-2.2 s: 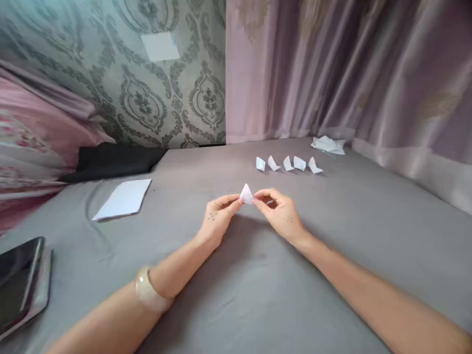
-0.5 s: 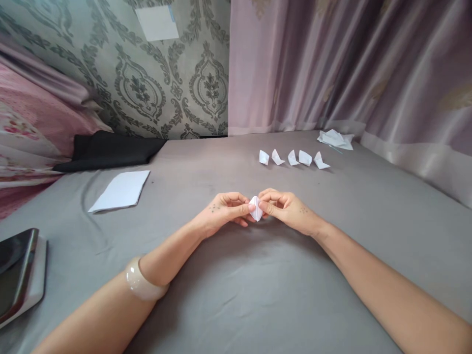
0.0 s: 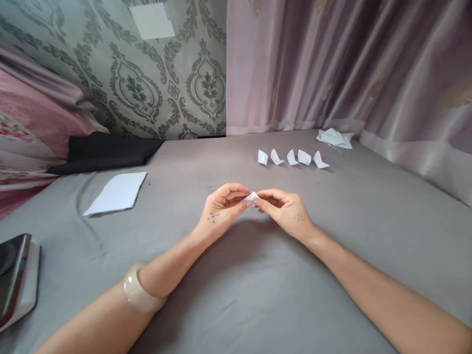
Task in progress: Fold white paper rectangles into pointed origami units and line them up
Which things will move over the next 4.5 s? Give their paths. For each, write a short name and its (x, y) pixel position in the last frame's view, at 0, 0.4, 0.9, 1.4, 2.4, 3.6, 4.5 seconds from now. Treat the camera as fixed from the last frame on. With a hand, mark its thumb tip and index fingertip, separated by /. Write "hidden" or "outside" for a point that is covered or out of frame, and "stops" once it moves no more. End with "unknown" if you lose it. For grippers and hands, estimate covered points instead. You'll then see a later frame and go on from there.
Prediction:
white folded paper boat: (252, 198) (252, 202) (251, 206) (252, 207) (246, 204) stops
left hand: (254, 203)/(249, 194) (253, 200)/(254, 201) (254, 201)/(256, 205) (253, 199)/(251, 211) (248, 206)/(246, 192) (251, 207)/(254, 206) (249, 207)/(250, 207)
right hand: (255, 202)/(254, 197) (254, 203)/(252, 204) (252, 205)/(248, 213) (246, 210)/(247, 218) (257, 207)/(256, 203) (258, 205)/(249, 208) (256, 205)/(248, 206)

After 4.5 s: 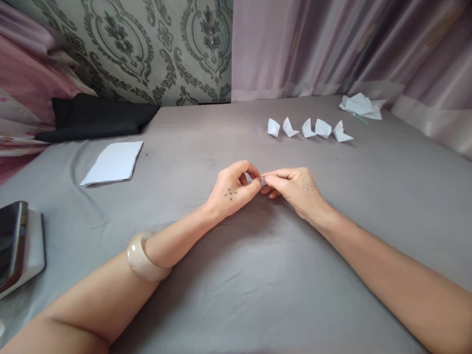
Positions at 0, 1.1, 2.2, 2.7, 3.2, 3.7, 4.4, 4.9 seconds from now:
right hand: (266, 180)/(257, 180) (265, 182)/(266, 185) (263, 180)/(263, 187) (262, 183)/(256, 180) (264, 180)/(255, 179) (266, 181)/(257, 181) (264, 180)/(255, 177) (264, 179)/(255, 181)

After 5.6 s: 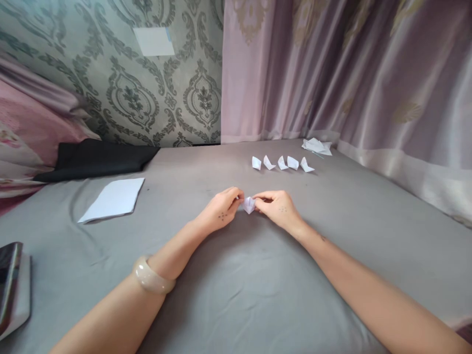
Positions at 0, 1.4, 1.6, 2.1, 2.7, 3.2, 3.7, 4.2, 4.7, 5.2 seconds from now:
white folded paper boat: (248, 205) (251, 196) (251, 199) (253, 192) (254, 196) (254, 201) (254, 202) (255, 201) (257, 201) (256, 205)
left hand: (240, 199)/(244, 202) (237, 192)/(233, 194) (239, 194)/(235, 195) (246, 193)/(244, 190) (245, 192)/(247, 193) (247, 199)/(248, 199) (246, 198)/(247, 198) (252, 203)/(250, 207) (257, 204)/(259, 205) (256, 205)/(252, 207)
right hand: (258, 201)/(250, 201) (265, 193)/(264, 194) (263, 197)/(264, 197) (261, 191)/(257, 190) (263, 191)/(258, 198) (261, 198)/(260, 207) (259, 204)/(261, 212) (260, 202)/(261, 210) (259, 203)/(257, 208) (254, 210)/(253, 213)

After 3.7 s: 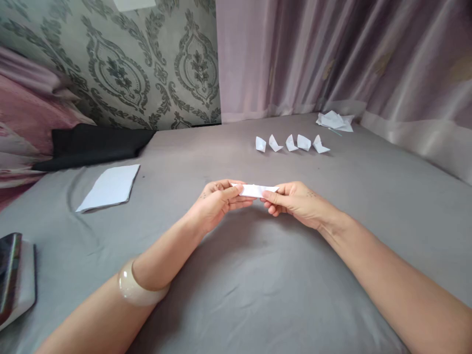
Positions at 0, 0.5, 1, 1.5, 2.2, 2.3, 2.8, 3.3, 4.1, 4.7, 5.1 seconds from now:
white folded paper boat: (254, 191) (255, 189) (257, 191) (256, 195) (251, 195) (249, 195) (249, 198) (250, 202) (254, 206) (254, 206) (256, 209)
left hand: (245, 186)/(246, 186) (252, 192)/(250, 196) (256, 194)/(260, 194) (255, 195)/(252, 197) (252, 189)/(249, 185) (250, 188)/(249, 182) (247, 191)/(248, 179) (248, 194)/(249, 194) (251, 199)/(252, 205) (252, 198)/(253, 204) (254, 198)/(257, 202)
right hand: (260, 194)/(263, 202) (260, 191)/(262, 200) (259, 193)/(258, 198) (253, 201)/(253, 203) (255, 203)/(247, 203) (251, 205)/(245, 201) (250, 200)/(246, 198) (249, 199)/(250, 209) (255, 193)/(249, 193) (255, 194)/(248, 191) (256, 194)/(247, 197)

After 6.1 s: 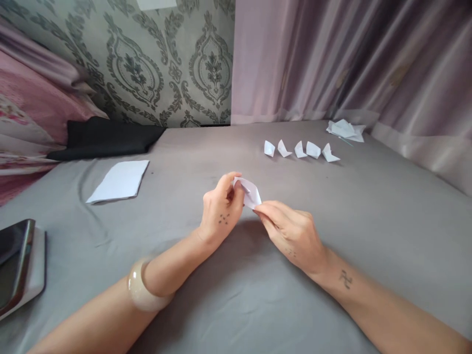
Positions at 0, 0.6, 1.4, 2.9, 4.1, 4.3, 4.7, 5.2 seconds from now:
white folded paper boat: (249, 194) (246, 184) (253, 189) (250, 196) (251, 193) (253, 187) (251, 195) (252, 197)
left hand: (239, 185)/(241, 180) (237, 184)/(236, 183) (240, 192)/(245, 188) (241, 193)/(246, 196) (244, 188)/(246, 191) (250, 190)/(252, 192) (246, 197)/(250, 203) (248, 196)/(251, 203)
right hand: (265, 213)/(256, 214) (273, 207)/(263, 200) (264, 191)/(262, 187) (259, 200)/(252, 203) (257, 196)/(252, 202) (257, 195)/(254, 198) (254, 197)/(254, 206) (254, 197)/(251, 205)

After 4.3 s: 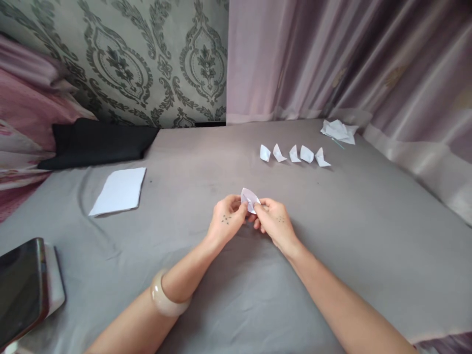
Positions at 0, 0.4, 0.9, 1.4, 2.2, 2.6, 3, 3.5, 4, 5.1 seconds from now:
white folded paper boat: (250, 201) (249, 209) (249, 210) (247, 207) (237, 198) (239, 196) (251, 156) stops
left hand: (247, 201)/(249, 202) (244, 207)/(247, 212) (246, 206)/(248, 212) (244, 205)/(246, 208) (235, 198)/(234, 188) (234, 188)/(234, 186) (230, 183)/(227, 182) (231, 185)/(228, 183) (230, 187)/(229, 185) (133, 194)/(134, 196)
right hand: (254, 205)/(251, 207) (251, 208)/(252, 215) (251, 207)/(249, 213) (250, 206)/(248, 210) (242, 215)/(237, 217) (244, 208)/(239, 208) (252, 166)/(248, 166) (253, 163)/(250, 158) (250, 190)/(245, 187) (251, 232)/(242, 225)

